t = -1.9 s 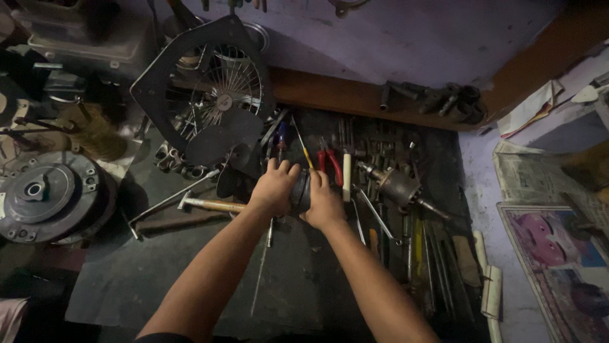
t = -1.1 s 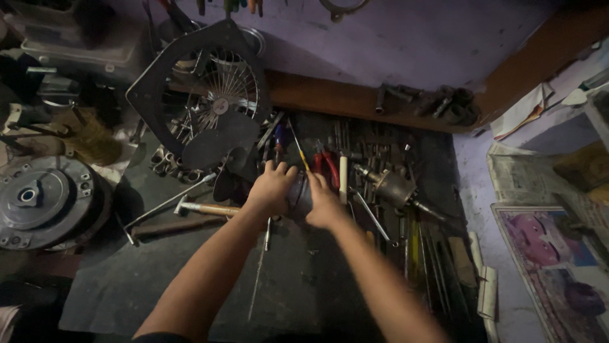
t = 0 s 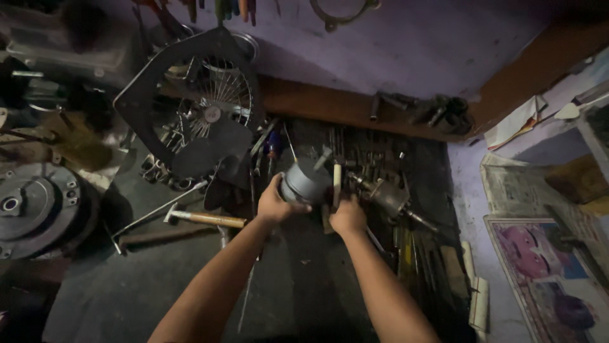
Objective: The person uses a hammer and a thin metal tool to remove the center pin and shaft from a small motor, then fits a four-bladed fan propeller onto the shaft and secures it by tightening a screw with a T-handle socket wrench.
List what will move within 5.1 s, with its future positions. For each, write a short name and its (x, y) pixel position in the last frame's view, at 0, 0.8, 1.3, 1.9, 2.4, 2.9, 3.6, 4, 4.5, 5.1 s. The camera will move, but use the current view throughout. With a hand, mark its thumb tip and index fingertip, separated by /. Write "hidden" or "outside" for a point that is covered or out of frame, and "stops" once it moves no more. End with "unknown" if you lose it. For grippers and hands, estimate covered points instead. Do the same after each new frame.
small gray cylindrical motor: (304, 184) (304, 197) (306, 201) (306, 200) (299, 168) (298, 168) (299, 176) stops
hammer with cream handle: (337, 188) (339, 186) (342, 188) (360, 175) (351, 205) (336, 192) (326, 191) (322, 196) (347, 171) (323, 168)
left hand: (308, 211)/(281, 174) (306, 226)/(289, 166) (295, 227)/(309, 173) (291, 222)/(312, 174) (298, 183)/(288, 139) (290, 191)/(292, 141) (296, 199)/(299, 148) stops
right hand: (332, 214)/(342, 197) (334, 205)/(343, 193) (346, 204)/(350, 198) (346, 203)/(350, 200) (350, 210)/(347, 219) (336, 195)/(328, 208) (327, 194)/(321, 208) (323, 204)/(319, 216) (349, 175)/(337, 191) (327, 170)/(323, 188)

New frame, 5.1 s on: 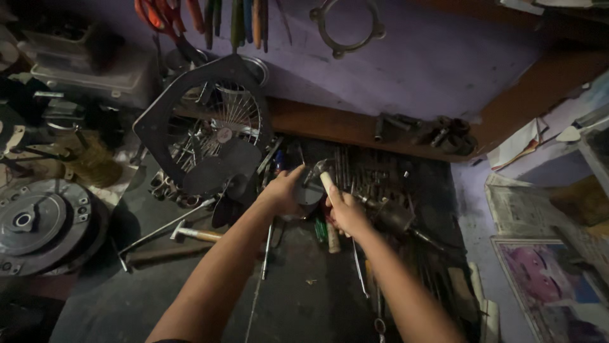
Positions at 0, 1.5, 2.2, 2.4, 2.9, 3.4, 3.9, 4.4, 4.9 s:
hammer with cream handle: (329, 186) (335, 198) (348, 193) (348, 197) (355, 189) (329, 213) (350, 212) (362, 225) (373, 192)
left hand: (301, 219)/(303, 164) (299, 220)/(303, 164) (299, 218)/(300, 165) (295, 219)/(300, 165) (296, 217)/(299, 163) (291, 219)/(296, 164) (296, 215)/(299, 169) (321, 203)/(284, 165) (293, 216)/(307, 171)
right hand: (332, 187)/(328, 206) (340, 200)/(336, 221) (358, 197)/(347, 215) (357, 205)/(341, 221) (364, 197)/(346, 210) (338, 219)/(332, 238) (357, 219)/(351, 235) (365, 229)/(356, 242) (381, 204)/(361, 214)

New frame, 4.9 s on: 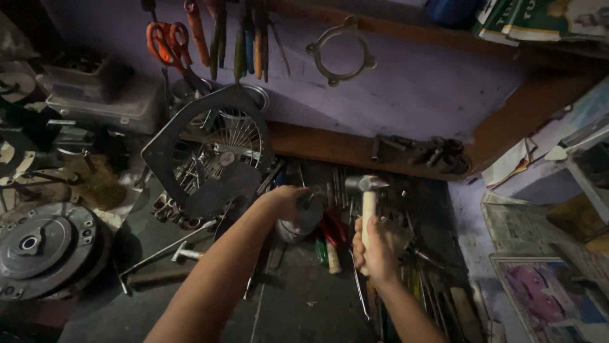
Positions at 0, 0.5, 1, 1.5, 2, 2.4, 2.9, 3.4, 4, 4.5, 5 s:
hammer with cream handle: (369, 209) (337, 219) (336, 226) (360, 217) (398, 197) (368, 212) (338, 236) (375, 220) (340, 215) (353, 198) (368, 200)
left hand: (293, 233)/(307, 189) (297, 226)/(297, 182) (298, 230)/(297, 184) (301, 213)/(282, 201) (299, 221)/(302, 194) (298, 219)/(304, 190) (298, 218)/(303, 190) (300, 231)/(311, 192) (298, 213)/(300, 191) (300, 213)/(300, 188) (295, 218)/(312, 192)
right hand: (377, 220)/(358, 230) (342, 224)/(336, 241) (339, 230)/(335, 248) (367, 221)/(356, 238) (407, 210)/(380, 219) (379, 217)/(365, 236) (347, 239)/(336, 257) (380, 229)/(368, 241) (344, 220)/(341, 238) (357, 201)/(347, 217) (371, 206)/(363, 221)

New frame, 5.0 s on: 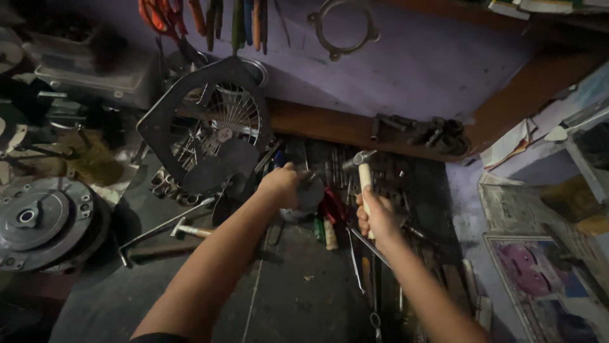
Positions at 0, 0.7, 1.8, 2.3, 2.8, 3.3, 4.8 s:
small gray cylindrical motor: (304, 197) (305, 196) (307, 185) (305, 187) (301, 183) (300, 182) (304, 190)
hammer with cream handle: (365, 182) (336, 191) (370, 179) (374, 168) (364, 175) (331, 202) (345, 201)
left hand: (291, 199)/(309, 173) (299, 201)/(295, 182) (296, 195)/(294, 192) (290, 190)/(290, 187) (280, 190)/(283, 189) (288, 199)/(288, 197) (297, 193)/(292, 178)
right hand: (368, 188)/(360, 203) (347, 193)/(338, 209) (358, 192)/(350, 200) (351, 194)/(357, 190) (360, 198)/(362, 194) (339, 227)/(339, 220) (342, 222)/(344, 219)

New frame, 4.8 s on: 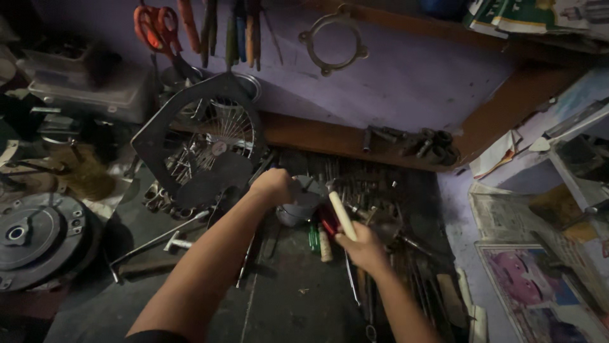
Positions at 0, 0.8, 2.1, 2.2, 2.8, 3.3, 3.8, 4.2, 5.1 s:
hammer with cream handle: (341, 212) (328, 216) (331, 217) (330, 217) (333, 216) (334, 219) (353, 191) (337, 204) (328, 212)
left hand: (293, 205)/(288, 190) (295, 203)/(289, 188) (292, 206)/(286, 188) (293, 206)/(285, 190) (295, 206)/(292, 189) (296, 213)/(306, 184) (309, 211)/(300, 178) (300, 214)/(299, 186) (299, 214)/(299, 190)
right hand: (338, 234)/(341, 230) (328, 236)/(324, 235) (327, 238)/(329, 234) (325, 241)/(327, 235) (328, 238)/(330, 233) (330, 242)/(334, 238) (344, 214)/(344, 218) (333, 222)/(337, 227) (322, 236)/(328, 235)

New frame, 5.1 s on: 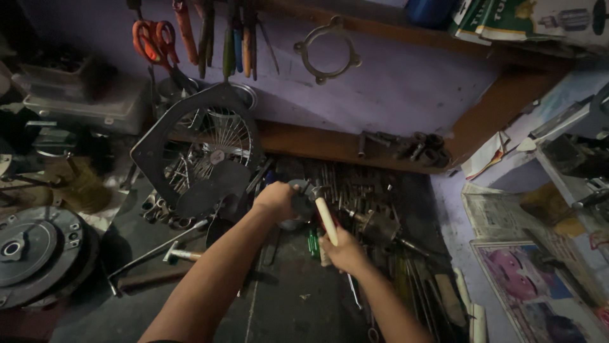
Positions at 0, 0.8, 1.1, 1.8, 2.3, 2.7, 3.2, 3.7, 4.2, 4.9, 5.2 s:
hammer with cream handle: (325, 216) (349, 160) (345, 125) (339, 143) (343, 145) (349, 150) (330, 168) (331, 153) (319, 170) (320, 179) (322, 184)
left hand: (297, 219)/(296, 195) (299, 216)/(296, 188) (300, 217)/(296, 191) (305, 219)/(299, 183) (305, 219)/(300, 184) (305, 218)/(300, 184) (305, 214)/(288, 177) (306, 215)/(286, 177) (306, 214)/(287, 173) (306, 204)/(293, 173) (307, 186)/(311, 184)
right hand: (320, 240)/(326, 240) (355, 169)/(344, 175) (337, 126)/(343, 141) (338, 147)/(334, 159) (345, 147)/(338, 163) (340, 160)/(344, 170) (334, 173)/(334, 183) (333, 158)/(333, 176) (323, 170)/(332, 182) (322, 181)/(329, 193) (322, 186)/(327, 199)

